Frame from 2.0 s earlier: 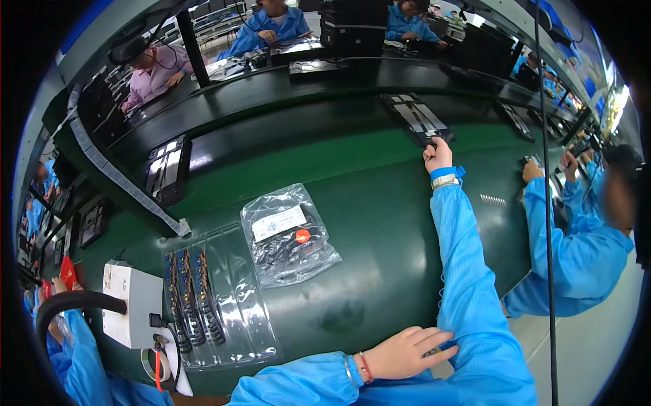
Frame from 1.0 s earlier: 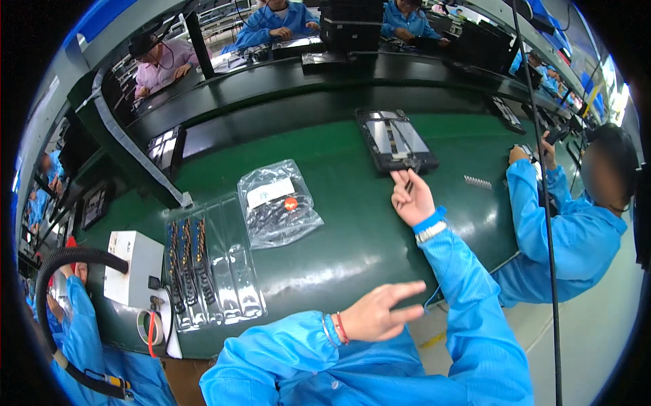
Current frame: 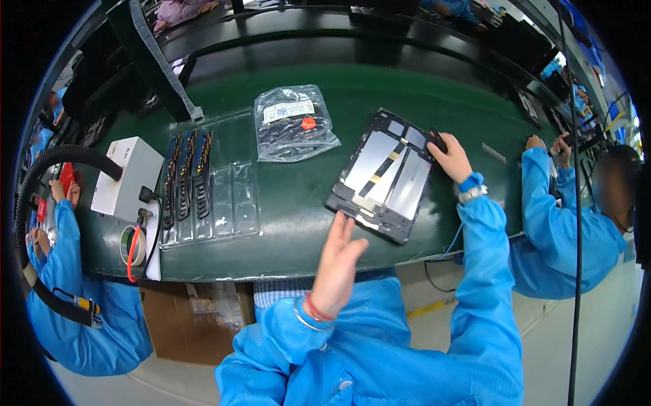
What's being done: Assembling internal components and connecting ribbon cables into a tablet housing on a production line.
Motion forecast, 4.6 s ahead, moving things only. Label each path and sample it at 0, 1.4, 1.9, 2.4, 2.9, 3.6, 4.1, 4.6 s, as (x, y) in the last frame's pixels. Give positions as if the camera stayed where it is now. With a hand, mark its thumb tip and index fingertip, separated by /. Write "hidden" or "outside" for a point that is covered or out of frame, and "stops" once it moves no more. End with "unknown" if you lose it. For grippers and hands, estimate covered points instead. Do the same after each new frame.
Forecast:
black tablet housing with silver panel: (387, 175) (333, 210) stops
black tweezers: (437, 141) (418, 164) (314, 137) (322, 144) (322, 146) (324, 144) stops
left hand: (361, 241)/(342, 210) (277, 177)/(282, 165) (280, 152)/(285, 139) (285, 158)/(287, 141) stops
right hand: (428, 145)/(433, 135) (398, 166)/(385, 160) (302, 149)/(294, 141) (307, 152)/(304, 141) (308, 153)/(305, 143) (308, 149)/(306, 139) (310, 154)/(308, 146) (311, 156)/(309, 147)

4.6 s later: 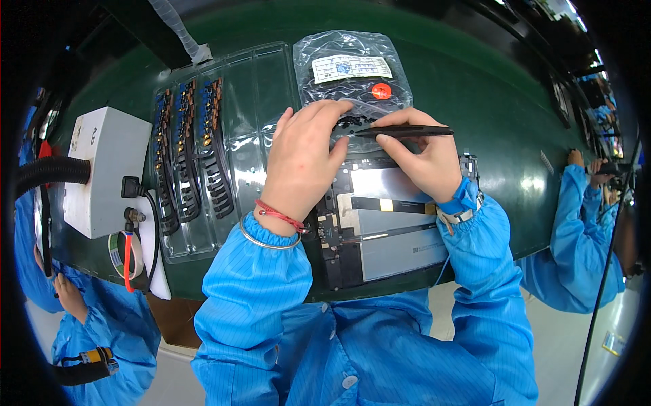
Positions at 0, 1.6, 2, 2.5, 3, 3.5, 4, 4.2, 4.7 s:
black tweezers: (405, 131) (149, 312) (142, 304) (144, 314) (429, 301) (454, 142) (449, 156) stops
small black component: (352, 134) (139, 327) (131, 320) (134, 331) (328, 331) (400, 155) hidden hidden hidden
right hand: (381, 139)/(377, 125) (142, 316)/(139, 315) (133, 311)/(133, 311) (134, 322)/(136, 322) (397, 323)/(379, 291) (432, 149)/(430, 139) (424, 163)/(423, 150) (427, 163)/(425, 149) (430, 161)/(429, 147)

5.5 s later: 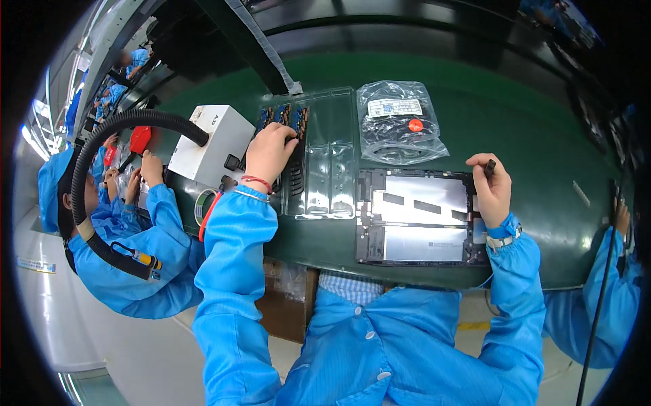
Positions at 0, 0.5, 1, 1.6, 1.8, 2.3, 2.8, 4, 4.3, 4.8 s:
black tweezers: (489, 167) (485, 167) (509, 255) (399, 190) (402, 217) (393, 267) (389, 274) (368, 295) (369, 303) (397, 306)
thin black ribbon cable: hidden hidden (267, 148) (368, 168) (366, 194) (375, 226) (374, 229) (323, 265) (330, 273) (358, 288)
left hand: (292, 140)/(289, 135) (284, 139)/(286, 137) (253, 145)/(251, 136) (357, 228)/(366, 227) (371, 257)/(375, 244) (364, 253)/(366, 237) (362, 260)/(363, 244) (286, 275)/(277, 251) (313, 274)/(309, 253) (350, 296)/(354, 271)
right hand: (476, 165)/(469, 162) (475, 163)/(470, 159) (486, 251)/(474, 244) (365, 195)/(355, 188) (370, 225)/(366, 216) (383, 264)/(374, 244) (378, 266)/(372, 249) (355, 303)/(336, 283) (350, 311)/(339, 291) (358, 304)/(356, 287)

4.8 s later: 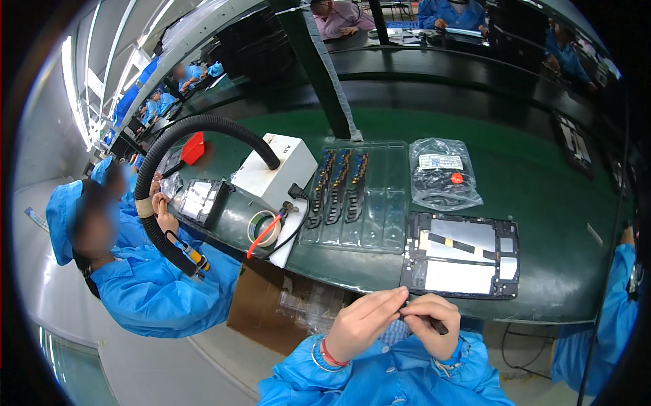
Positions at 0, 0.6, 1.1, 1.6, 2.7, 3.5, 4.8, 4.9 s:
black tweezers: (435, 324) (436, 337) (427, 338) (464, 324) (466, 247) (535, 236) (510, 236) (510, 235)
thin black ribbon cable: (404, 307) (410, 301) (407, 290) (429, 295) (461, 220) (494, 222) stops
left hand: (395, 314)/(404, 290) (407, 304)/(404, 297) (400, 292)/(401, 284) (381, 220)/(383, 213) (454, 226)/(454, 211) (454, 233)/(475, 205) (452, 238)/(458, 234) (455, 235)/(462, 234)
right hand: (401, 322)/(402, 306) (408, 310)/(416, 298) (405, 305)/(412, 293) (436, 297)/(440, 284) (475, 234)/(470, 223) (525, 229)/(521, 218) (512, 238)/(512, 224) (513, 238)/(512, 223)

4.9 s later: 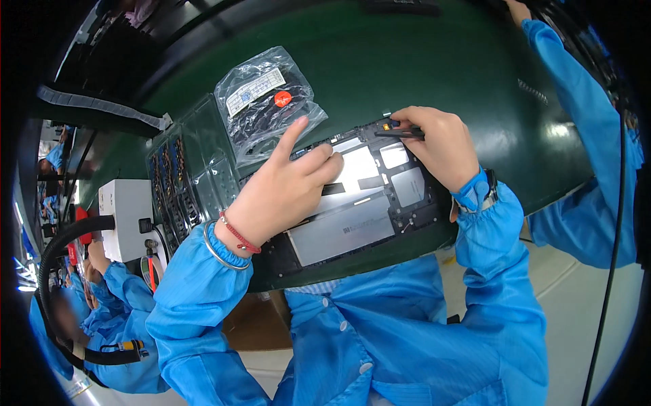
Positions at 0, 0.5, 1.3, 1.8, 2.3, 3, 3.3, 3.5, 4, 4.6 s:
black tablet housing with silver panel: (344, 198) (344, 198) (332, 209) (327, 203) (371, 263) (321, 207) (336, 198) (334, 194) (342, 190) (408, 110)
black tweezers: (401, 133) (428, 117) (343, 165) (348, 152) (351, 144) (357, 128) (354, 159) (352, 169) (445, 168) (520, 140)
left hand: (311, 178)/(322, 168) (354, 210)/(359, 194) (333, 275)/(355, 257) (367, 242)/(360, 220) (374, 299)/(409, 300) (394, 252)/(392, 237) (368, 225)/(373, 208) (356, 283)/(371, 257) (304, 260)/(271, 234) (286, 255)/(266, 234)
right hand: (407, 135)/(397, 115) (416, 110)/(405, 89) (351, 160)/(330, 154) (357, 153)/(326, 137) (413, 161)/(395, 97) (362, 129)/(308, 105) (361, 161)/(339, 138) (364, 160)/(337, 142) (444, 177)/(440, 139) (499, 136)/(489, 118)

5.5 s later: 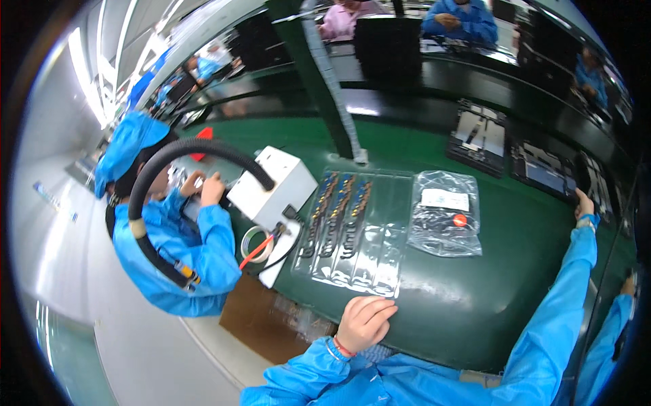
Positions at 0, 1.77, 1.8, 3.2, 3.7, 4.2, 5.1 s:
black tablet housing with silver panel: (545, 171) (548, 187) stops
black tweezers: hidden (451, 257) (452, 257) (482, 268) (451, 260) stops
left hand: (382, 315)/(392, 306) (460, 267)/(467, 239) (460, 267)/(467, 239) (471, 281)/(476, 236) (464, 266)/(471, 248) (458, 257)/(471, 246) (458, 258)/(471, 248)
right hand: (577, 186)/(579, 197) (454, 266)/(461, 253) (453, 267)/(460, 254) (475, 254)/(483, 260) (450, 271)/(453, 257) stops

